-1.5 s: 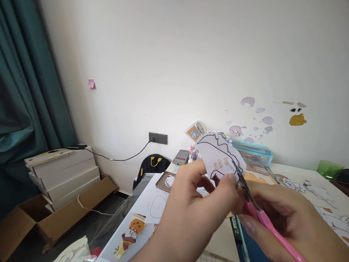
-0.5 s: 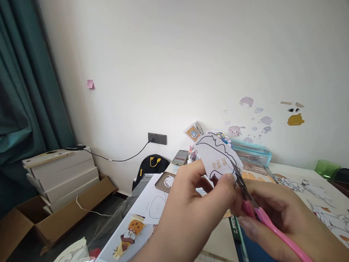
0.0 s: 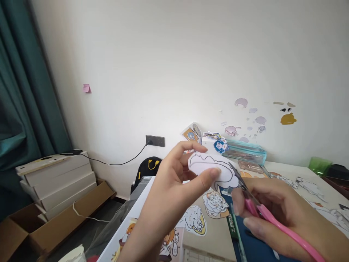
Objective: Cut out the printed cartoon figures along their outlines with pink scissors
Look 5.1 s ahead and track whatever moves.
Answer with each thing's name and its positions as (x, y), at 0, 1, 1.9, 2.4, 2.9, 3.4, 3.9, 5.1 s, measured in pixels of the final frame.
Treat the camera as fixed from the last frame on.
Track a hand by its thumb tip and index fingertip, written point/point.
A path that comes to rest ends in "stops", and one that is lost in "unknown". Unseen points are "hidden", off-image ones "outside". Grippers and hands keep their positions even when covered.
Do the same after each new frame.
pink-handled scissors: (257, 208) (261, 217) (263, 218) (267, 202) (270, 187) (257, 180) (265, 178) (210, 165)
white paper cutout with wavy outline: (214, 168) (237, 201) (228, 194) (218, 181) (220, 180) (232, 184) (226, 182) (214, 147)
left hand: (220, 167)/(208, 155) (232, 181)/(232, 195) (222, 176)/(221, 195) (216, 169)/(216, 182) (221, 169)/(219, 178) (231, 172)/(234, 182) (232, 171)/(235, 174) (219, 164)/(227, 150)
right hand: (239, 221)/(243, 220) (239, 221)/(227, 198) (249, 236)/(250, 237) unknown

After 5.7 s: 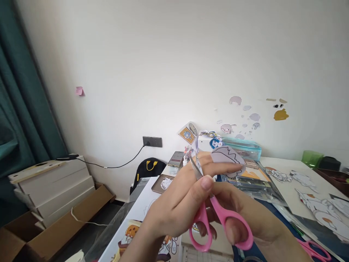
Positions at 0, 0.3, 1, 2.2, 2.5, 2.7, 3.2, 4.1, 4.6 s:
pink-handled scissors: (208, 200) (270, 203) (263, 164) (246, 209) (249, 213) (249, 213) (246, 211) stops
white paper cutout with wavy outline: (227, 159) (204, 148) (222, 156) (223, 154) (229, 158) (228, 159) (223, 156) stops
left hand: (214, 174)/(244, 169) (210, 160)/(221, 159) (224, 170)/(219, 156) (213, 168)/(208, 191) (217, 174)/(214, 196) (216, 173)/(213, 195) (219, 173)/(216, 202) (213, 171)/(208, 198) (213, 171)/(209, 198)
right hand: (223, 234)/(197, 217) (230, 226)/(237, 204) (233, 163)/(250, 169) (231, 236)/(239, 221) (235, 244)/(243, 226) (234, 239)/(239, 224) (231, 228)/(231, 221) (229, 224)/(238, 233) (226, 222)/(230, 232)

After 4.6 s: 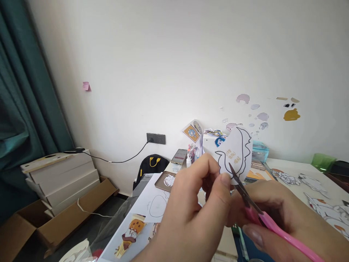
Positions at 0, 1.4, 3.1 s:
pink-handled scissors: (259, 214) (253, 210) (329, 171)
white paper cutout with wavy outline: (236, 154) (231, 152) (267, 142)
left hand: (226, 171)/(223, 198) (225, 171)/(222, 201) (242, 178)/(240, 186)
right hand: (237, 225)/(241, 235) (229, 220)/(230, 233) (285, 172)/(253, 148)

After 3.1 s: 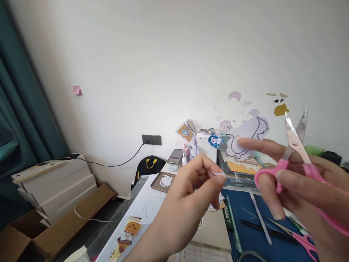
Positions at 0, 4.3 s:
white paper cutout with wavy outline: (247, 138) (206, 153)
left hand: (224, 174)/(223, 182) (202, 172)/(197, 190)

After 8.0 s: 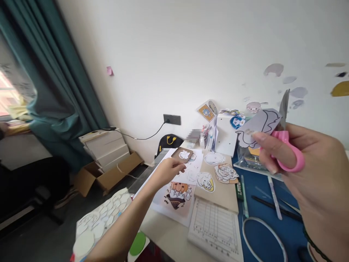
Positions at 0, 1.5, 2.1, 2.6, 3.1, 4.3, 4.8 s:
pink-handled scissors: (281, 137) (247, 186) (245, 183) (254, 179) (224, 210) (226, 193) (245, 180)
white paper cutout with wavy outline: (257, 127) (232, 177) (220, 183) (220, 185) (223, 191) (217, 182) (215, 178)
left hand: (187, 166)/(186, 170) (231, 175)/(226, 174) (230, 186)/(227, 185) (228, 188)/(226, 187) (229, 191)/(233, 194) (223, 179)/(226, 183) (222, 176)/(222, 180)
right hand: (255, 135)/(271, 158) (233, 178)/(235, 183) (229, 181)/(232, 183) (244, 179)/(245, 175) (231, 203)/(224, 197) (222, 195)/(227, 198) (243, 183)/(236, 177)

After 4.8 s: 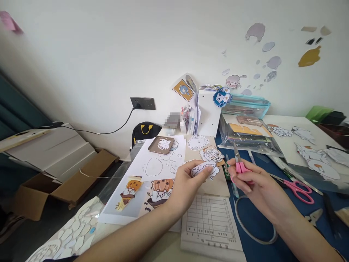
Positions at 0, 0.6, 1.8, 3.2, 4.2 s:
pink-handled scissors: (239, 166) (230, 189) (234, 207) (234, 208) (236, 206)
white paper cutout with wavy outline: (205, 170) (211, 175) (212, 186) stops
left hand: (214, 167)/(213, 170) (213, 169)/(214, 178) (216, 181)/(208, 186) stops
right hand: (238, 169)/(229, 164) (217, 201)/(225, 195) (222, 222)/(212, 200) (220, 218)/(212, 210) (222, 210)/(234, 224)

